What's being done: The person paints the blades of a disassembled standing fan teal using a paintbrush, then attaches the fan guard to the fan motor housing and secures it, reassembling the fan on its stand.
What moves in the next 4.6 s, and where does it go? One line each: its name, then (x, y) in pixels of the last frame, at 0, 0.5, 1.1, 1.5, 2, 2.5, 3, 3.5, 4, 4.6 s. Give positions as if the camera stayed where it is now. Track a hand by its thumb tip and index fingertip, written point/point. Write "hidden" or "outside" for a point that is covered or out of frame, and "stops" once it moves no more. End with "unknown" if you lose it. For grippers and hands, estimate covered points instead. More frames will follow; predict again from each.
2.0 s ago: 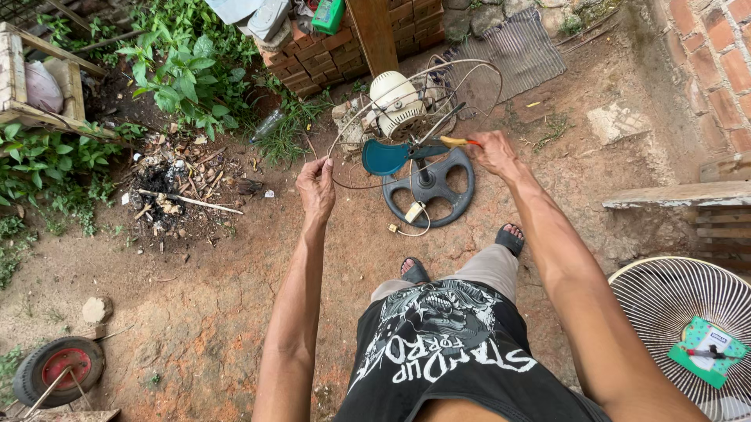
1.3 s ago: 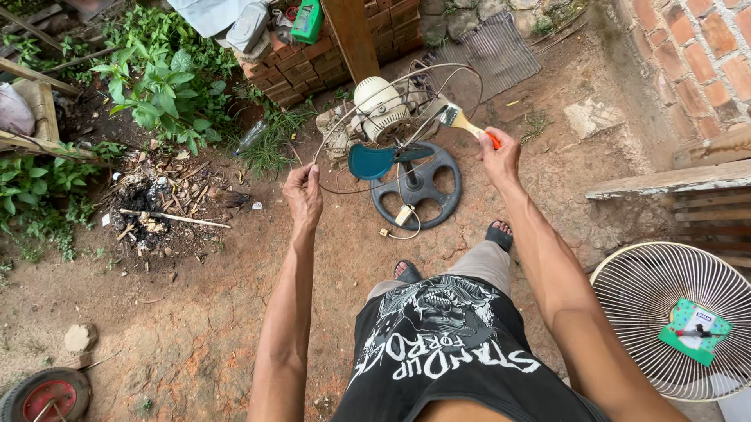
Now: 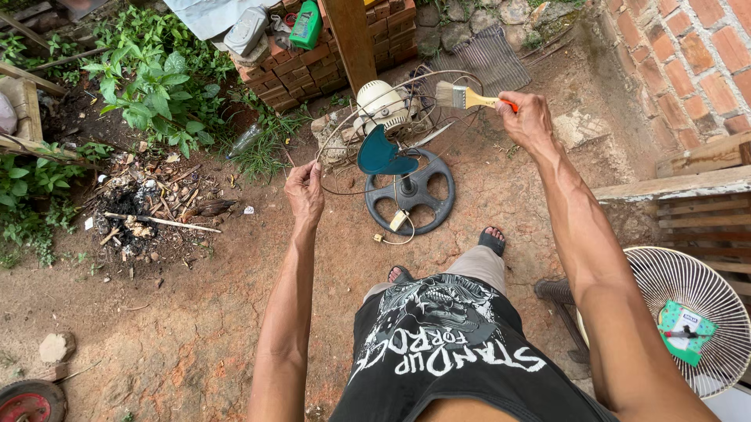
paintbrush with yellow and orange handle: (473, 98) (452, 115) (466, 99) (459, 122) (449, 129) (405, 107) (497, 119) (450, 120) (456, 116) (422, 161)
left hand: (320, 158)/(319, 154) (321, 158)/(320, 154) (323, 157)/(324, 157) (322, 158)/(320, 155) (320, 158)/(318, 161) (325, 144)/(321, 137) (320, 142)/(317, 142) (326, 140)/(324, 146) (328, 145)/(323, 150) (412, 169)/(418, 170)
right hand: (490, 91)/(489, 92) (467, 108)/(470, 109) (482, 103)/(486, 109) (481, 121)/(478, 118) (472, 132)/(470, 132) (439, 116)/(440, 111) (515, 126)/(513, 124) (477, 127)/(474, 123) (477, 125)/(476, 124) (449, 187)/(445, 183)

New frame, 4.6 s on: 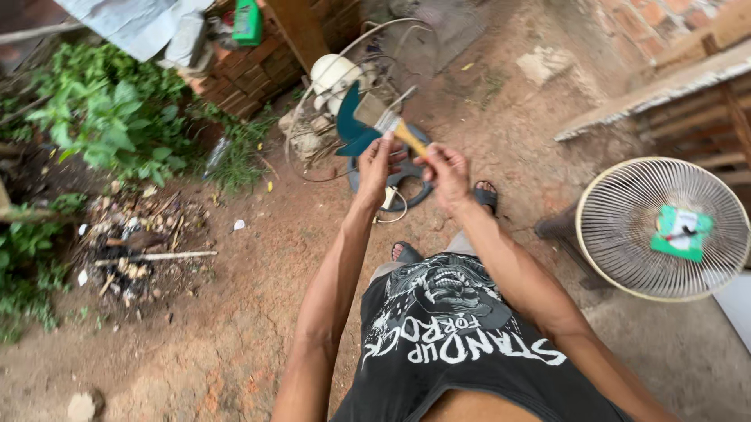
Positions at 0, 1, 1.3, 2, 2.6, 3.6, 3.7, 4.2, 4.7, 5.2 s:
paintbrush with yellow and orange handle: (397, 127) (715, 250) outside outside (749, 229) outside outside (690, 233) (668, 226) (683, 223)
cream wire fan guard with green tag: (665, 229) (665, 229) (665, 229) (665, 229) (668, 227) (671, 212) (659, 199) (523, 138) (514, 156) (540, 149)
small red and black screwdriver: (682, 234) (682, 234) (682, 234) (662, 240) hidden (741, 295) outside hidden hidden hidden
left hand: (389, 136)/(395, 137) (562, 211)/(555, 207) (618, 229)/(615, 219) (645, 226)/(646, 223) (622, 239)/(631, 223) (581, 164)/(584, 182) (562, 155)/(565, 169) (445, 109)/(436, 136) (446, 128)/(436, 151) (458, 122)/(452, 149)
right hand: (429, 146)/(425, 143) (633, 248)/(626, 258) (670, 251)/(673, 254) (668, 228)/(670, 229) (658, 225)/(660, 233) (726, 288)/(709, 295) (740, 309)/(724, 314) (636, 247)/(642, 253) (626, 241)/(634, 250) (668, 252)/(680, 248)

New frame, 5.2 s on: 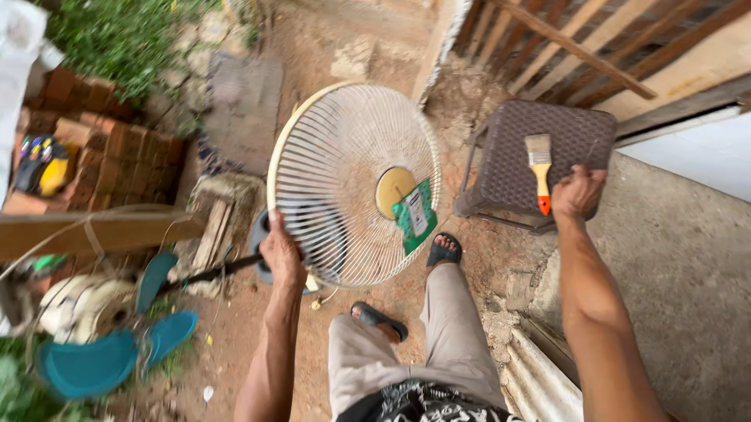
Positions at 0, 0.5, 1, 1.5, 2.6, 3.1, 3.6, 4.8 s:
cream wire fan guard with green tag: (361, 186) (273, 237) (127, 369) (143, 349) (147, 341) (136, 335) (146, 358) (207, 274)
small red and black screwdriver: hidden (392, 107) (176, 156) (120, 180) (141, 182) (104, 141) (169, 101) (276, 113)
left hand: (272, 213)/(290, 238) (178, 245)/(207, 284) (11, 384)/(73, 399) (13, 357)/(62, 364) (59, 306)/(74, 324) (33, 396)/(84, 386) (39, 393)/(88, 395) (89, 385)/(136, 356)
right hand: (569, 170)/(576, 158) (380, 105)/(384, 111) (154, 176)/(192, 161) (85, 220)/(133, 190) (97, 219)/(158, 191) (38, 160)/(131, 158) (110, 72)/(155, 121) (233, 117)/(271, 135)

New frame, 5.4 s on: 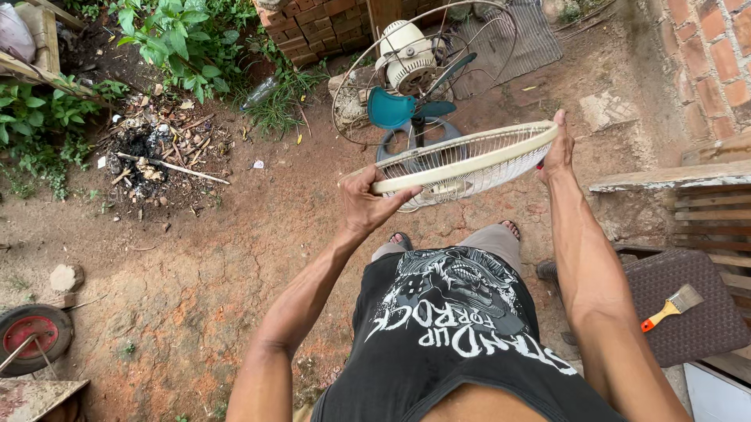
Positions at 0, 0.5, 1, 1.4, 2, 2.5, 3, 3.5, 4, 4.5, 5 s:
cream wire fan guard with green tag: (465, 168) (465, 181) (463, 179) (442, 142) (391, 103) (390, 102) (402, 116) (457, 208) (463, 209) (479, 244) (475, 208)
small red and black screwdriver: (541, 165) (549, 163) (547, 160) (536, 176) (485, 174) (476, 175) (473, 178) (464, 169) (462, 168) (474, 170) (466, 169)
left hand: (415, 190)/(383, 192) (439, 234)/(403, 231) (437, 227)/(402, 226) (333, 162)/(324, 179) (251, 136)/(269, 127) (247, 130)/(263, 123) (239, 146)/(257, 133) (300, 212)/(284, 201) (308, 227)/(288, 208) (320, 233)/(315, 235) (312, 223)/(294, 210)
right hand: (567, 98)/(535, 111) (573, 115)/(553, 125) (567, 112)/(545, 117) (538, 131)/(533, 139) (485, 143)/(480, 142) (472, 149)/(473, 148) (467, 149)/(466, 142) (467, 141)/(462, 133) (495, 214)/(487, 208) (531, 296)/(518, 289) (503, 194)/(488, 187)

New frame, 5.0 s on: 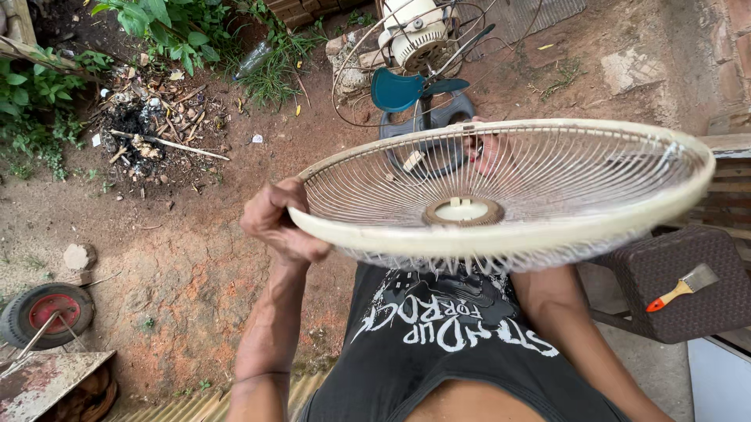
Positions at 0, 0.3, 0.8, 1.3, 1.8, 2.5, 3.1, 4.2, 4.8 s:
cream wire fan guard with green tag: (487, 199) (468, 114) (478, 133) (483, 130) (471, 128) (472, 121) (473, 118) (449, 92) (440, 77)
small red and black screwdriver: (476, 149) (464, 163) hidden hidden hidden hidden hidden (522, 99) (517, 84)
left hand: (318, 233)/(298, 213) (305, 161)/(296, 171) (371, 167)/(345, 176) (407, 165)/(374, 175) (409, 152)/(375, 160) (413, 146)/(376, 154) (412, 140)/(377, 148) (383, 99)/(358, 111) (368, 84)/(351, 91)
right hand: (515, 175)/(500, 167) (477, 103)/(461, 94) (502, 109)/(486, 105) (568, 56)/(539, 61) (543, 65)/(516, 65) (544, 57)/(517, 57) (542, 59)/(521, 58) (549, 34)/(510, 50) (543, 20)/(501, 54)

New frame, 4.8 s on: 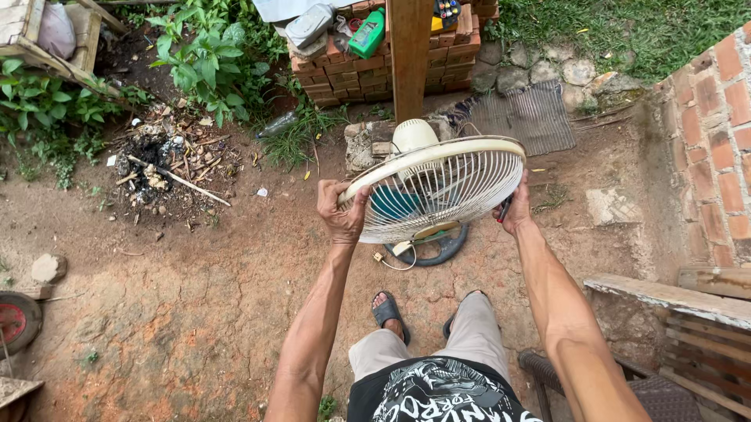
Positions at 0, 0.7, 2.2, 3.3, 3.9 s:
cream wire fan guard with green tag: (434, 191) (435, 181) (434, 172) (425, 145) (420, 138)
small red and black screwdriver: (503, 209) (513, 192) (533, 125) hidden hidden
left hand: (367, 187)/(352, 188) (365, 182)/(347, 185) (356, 171)/(347, 174) (341, 131)/(330, 140) (333, 116)/(316, 135)
right hand: (530, 163)/(493, 180) (529, 151)/(495, 163) (522, 125)/(523, 124) (523, 70)/(527, 72) (522, 54)/(516, 54)

